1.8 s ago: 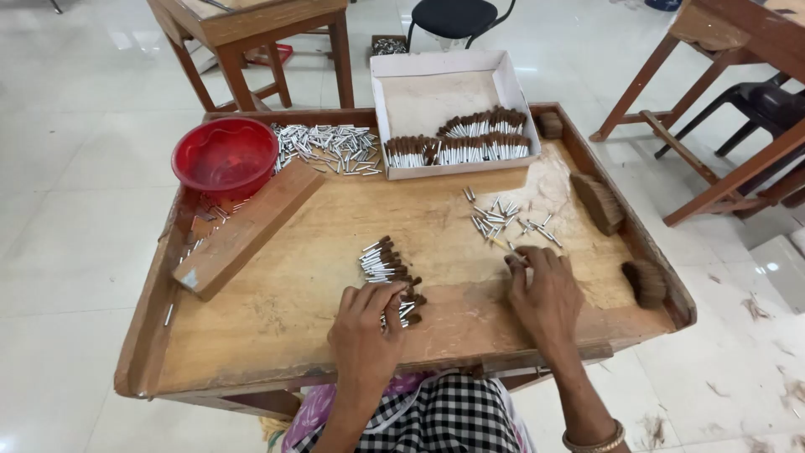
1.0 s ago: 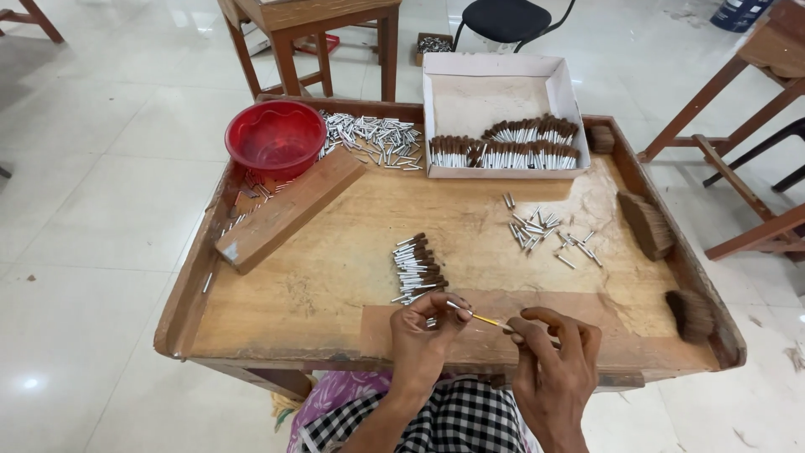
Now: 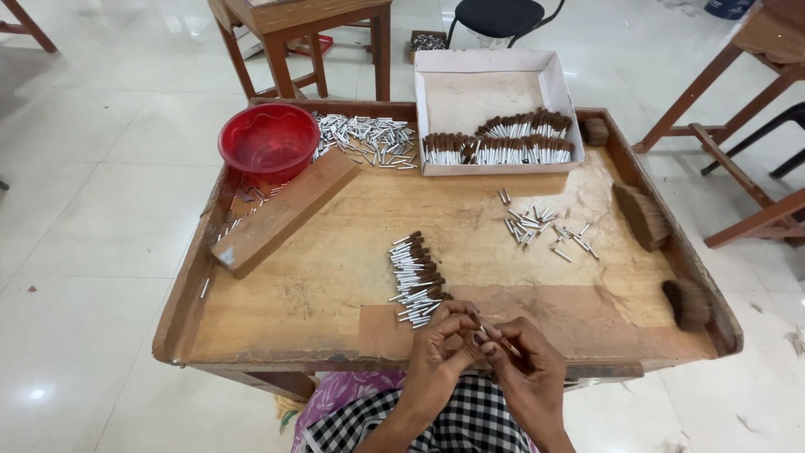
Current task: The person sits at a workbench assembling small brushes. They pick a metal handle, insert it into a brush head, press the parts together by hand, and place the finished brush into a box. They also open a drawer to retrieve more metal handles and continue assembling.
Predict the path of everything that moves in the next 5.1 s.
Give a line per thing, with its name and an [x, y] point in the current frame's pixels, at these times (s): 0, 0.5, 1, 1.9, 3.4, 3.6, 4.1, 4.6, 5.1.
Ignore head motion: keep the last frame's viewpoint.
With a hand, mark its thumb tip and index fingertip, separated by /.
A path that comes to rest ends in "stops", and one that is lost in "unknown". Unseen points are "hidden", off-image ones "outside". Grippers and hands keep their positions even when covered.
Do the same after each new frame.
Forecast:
thin yellow-tipped rod tool: [506, 342] [538, 253] [514, 321] [567, 351] [517, 285] [508, 281] [533, 307] [510, 314] [551, 343]
metal ferrule with brown bristles: [481, 327] [440, 301] hidden hidden hidden hidden hidden hidden hidden
metal ferrule with brown bristles: hidden hidden [460, 300] [495, 333] hidden hidden hidden hidden hidden
metal ferrule with brown bristles: hidden hidden hidden hidden hidden hidden [481, 298] [468, 301] [500, 333]
left hand: [490, 338]/[494, 337] [449, 298]/[453, 282] [474, 306]/[472, 307] [485, 344]/[496, 337] [487, 305]/[490, 290] [487, 308]/[490, 289] [493, 306]/[487, 293] [483, 305]/[477, 302] [494, 343]/[501, 337]
right hand: [495, 340]/[490, 326] [558, 276]/[548, 259] [533, 329]/[525, 318] [507, 330]/[501, 325] [527, 299]/[526, 287] [524, 300]/[520, 286] [539, 317]/[535, 300] [533, 326]/[520, 309] [509, 334]/[506, 327]

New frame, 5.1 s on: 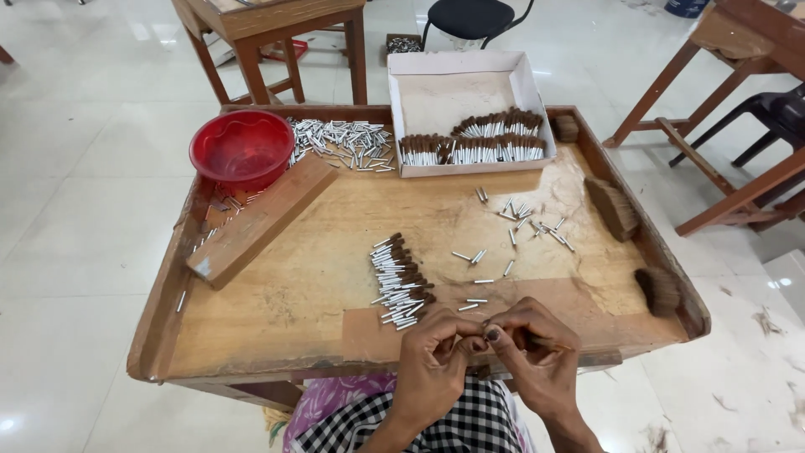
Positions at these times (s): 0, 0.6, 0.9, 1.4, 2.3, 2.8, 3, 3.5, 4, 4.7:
thin yellow-tipped rod tool: [535, 338] [498, 347] [470, 301] [499, 329] [537, 345] [503, 360] [487, 304] [494, 317] [483, 325] [529, 339]
metal ferrule with brown bristles: [484, 331] [465, 324] [421, 300] hidden hidden hidden hidden hidden hidden hidden
metal ferrule with brown bristles: [468, 307] [468, 307] [471, 311] [449, 319] [481, 340] [467, 330] [416, 299] hidden hidden hidden
metal ferrule with brown bristles: [477, 301] [477, 301] [477, 301] [477, 301] [477, 301] [477, 301] [477, 301] [447, 307] [442, 313] [475, 324]
left hand: [479, 341]/[486, 335] [467, 325]/[473, 327] [415, 306]/[424, 286] [458, 322]/[457, 316] [473, 351]/[479, 343] [469, 337]/[477, 342] [402, 305]/[412, 286] [458, 310]/[456, 308] [452, 314]/[452, 310] [465, 346]/[474, 327]
right hand: [493, 332]/[491, 325] [483, 333]/[482, 333] [492, 314]/[482, 301] [504, 335]/[503, 320] [490, 336]/[485, 333] [480, 352]/[474, 346] [498, 314]/[489, 299] [506, 324]/[501, 309] [500, 332]/[490, 321] [495, 327]/[485, 321]

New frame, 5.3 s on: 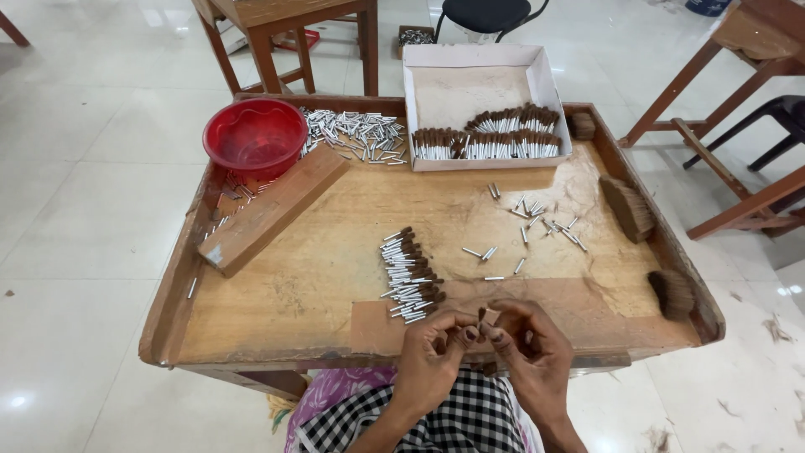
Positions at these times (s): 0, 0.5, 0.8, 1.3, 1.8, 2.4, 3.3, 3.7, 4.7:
thin yellow-tipped rod tool: [526, 337] [511, 282] [482, 305] [499, 321] [499, 319] [543, 333] [517, 298] [488, 315] [522, 326]
metal ferrule with brown bristles: [481, 321] [424, 292] hidden hidden hidden hidden hidden hidden hidden
metal ferrule with brown bristles: [493, 278] [493, 278] [477, 287] [451, 302] [459, 305] [482, 316] hidden hidden hidden
metal ferrule with brown bristles: [518, 267] [518, 267] [518, 267] [518, 267] [518, 267] [518, 267] [490, 309] [438, 300] [463, 311]
left hand: [474, 330]/[480, 330] [412, 300]/[421, 284] [460, 320]/[473, 310] [464, 307]/[460, 308] [462, 309]/[464, 301] [487, 334]/[492, 323] [473, 306]/[474, 301] [450, 301]/[446, 298] [472, 326]/[476, 323]
right hand: [494, 324]/[494, 317] [515, 289]/[511, 269] [501, 309]/[491, 297] [518, 328]/[510, 317] [509, 326]/[503, 317] [512, 325]/[504, 313] [496, 306]/[495, 294] [513, 326]/[502, 312] [503, 320]/[489, 299]

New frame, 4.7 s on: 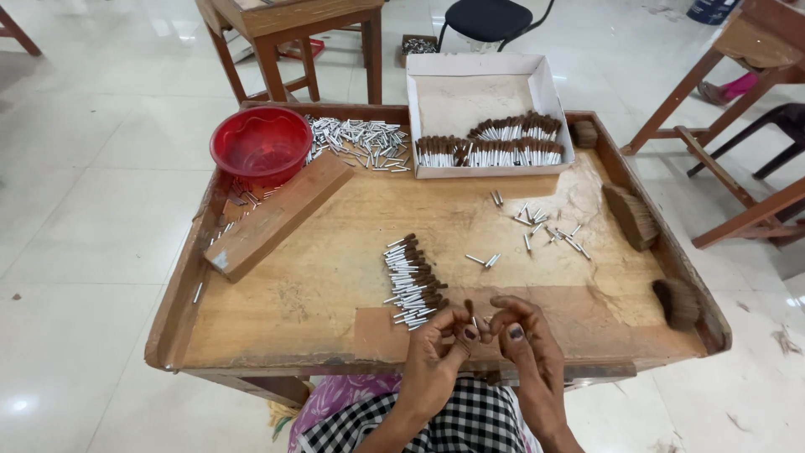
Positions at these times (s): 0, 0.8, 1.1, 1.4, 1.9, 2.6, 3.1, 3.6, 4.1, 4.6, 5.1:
thin yellow-tipped rod tool: [531, 335] [489, 287] [504, 317] [498, 320] [547, 334] [487, 309] [483, 269] [507, 316] [518, 305] [527, 333] [484, 277]
metal ferrule with brown bristles: [475, 259] [471, 303] [453, 301] [457, 307] [490, 330] [432, 303] hidden hidden hidden hidden hidden
metal ferrule with brown bristles: [489, 260] [489, 260] [489, 260] [489, 260] [489, 260] [489, 260] [466, 287] [457, 298] [468, 307] [476, 314] [427, 292]
left hand: [480, 333]/[485, 330] [472, 312]/[464, 295] [463, 304]/[462, 299] [466, 306]/[463, 305] [483, 339]/[487, 334] [439, 313]/[450, 307] [448, 304]/[441, 281] [465, 303]/[463, 302] [464, 315]/[468, 301] [480, 333]/[486, 330] [415, 294]/[423, 279]
right hand: [511, 328]/[498, 307] [484, 303]/[479, 294] [520, 324]/[510, 314] [517, 331]/[506, 317] [498, 329]/[496, 323] [497, 310]/[491, 305] [486, 289]/[481, 283] [527, 327]/[518, 314] [503, 321]/[502, 310] [509, 326]/[495, 308] [492, 292]/[491, 273]

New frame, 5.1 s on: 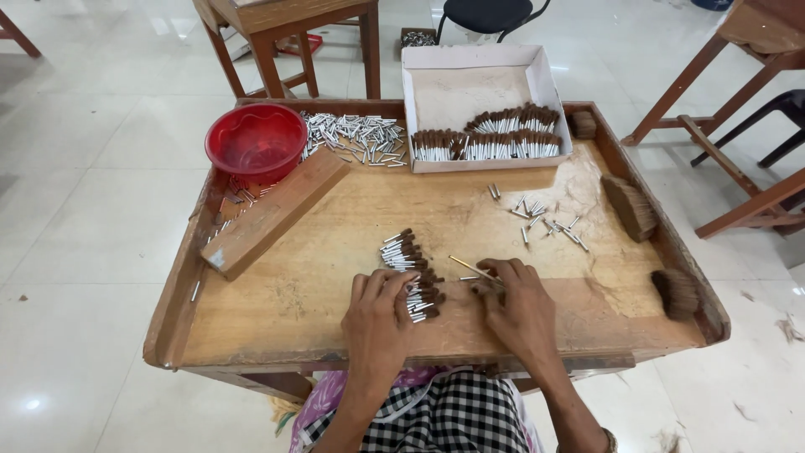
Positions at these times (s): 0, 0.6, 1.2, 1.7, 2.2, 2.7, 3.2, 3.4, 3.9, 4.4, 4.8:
thin yellow-tipped rod tool: [477, 269] [488, 309] hidden hidden [530, 222] [497, 286] [492, 310] [492, 315] [495, 321] [498, 327] [519, 220]
metal ferrule with brown bristles: [469, 278] [439, 298] [468, 309] [455, 305] [419, 282] hidden hidden hidden hidden hidden hidden
metal ferrule with brown bristles: hidden hidden hidden hidden hidden [473, 303] [442, 297] [448, 303] [489, 324] [473, 316] [421, 293]
left hand: [408, 289]/[416, 274] [450, 303]/[448, 297] [458, 315]/[460, 306] [465, 313]/[469, 315] [411, 284]/[418, 269] [453, 297]/[458, 297] [457, 300]/[452, 299] [461, 305]/[458, 303] [481, 336]/[491, 326] [481, 330]/[478, 324] [411, 296]/[421, 279]
right hand: [485, 284]/[484, 265] [503, 311]/[495, 305] [493, 315]/[487, 300] [486, 316]/[480, 299] [532, 236]/[540, 228] [484, 305]/[479, 291] [524, 328]/[507, 311] [513, 324]/[498, 312] [498, 322]/[496, 315] [486, 329]/[488, 313] [528, 229]/[525, 219]

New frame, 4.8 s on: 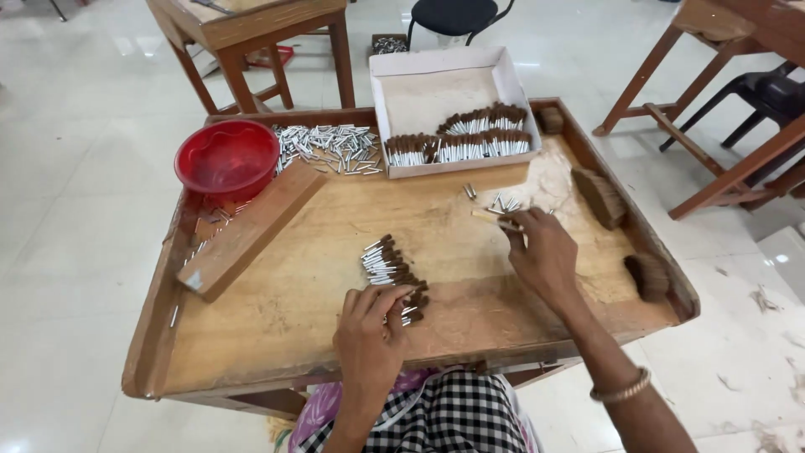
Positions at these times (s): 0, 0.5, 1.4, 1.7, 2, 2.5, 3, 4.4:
thin yellow-tipped rod tool: [499, 220] [473, 223] [446, 251] [452, 339] [461, 295] [475, 335] [493, 333] hidden
metal ferrule with brown bristles: hidden hidden hidden [436, 307] [415, 306] [447, 313] [447, 317] [455, 327]
left hand: [398, 303]/[407, 286] [412, 298]/[413, 283] [398, 296]/[400, 284] [438, 319]/[441, 306] [431, 310]/[431, 304] [433, 321]/[441, 310] [425, 326]/[433, 318] [447, 340]/[454, 330]
right hand: [509, 229]/[505, 219] [482, 231]/[481, 221] [465, 258]/[453, 247] [467, 323]/[442, 304] [477, 296]/[467, 294] [466, 324]/[463, 309] [455, 323]/[455, 315] [464, 327]/[459, 321]

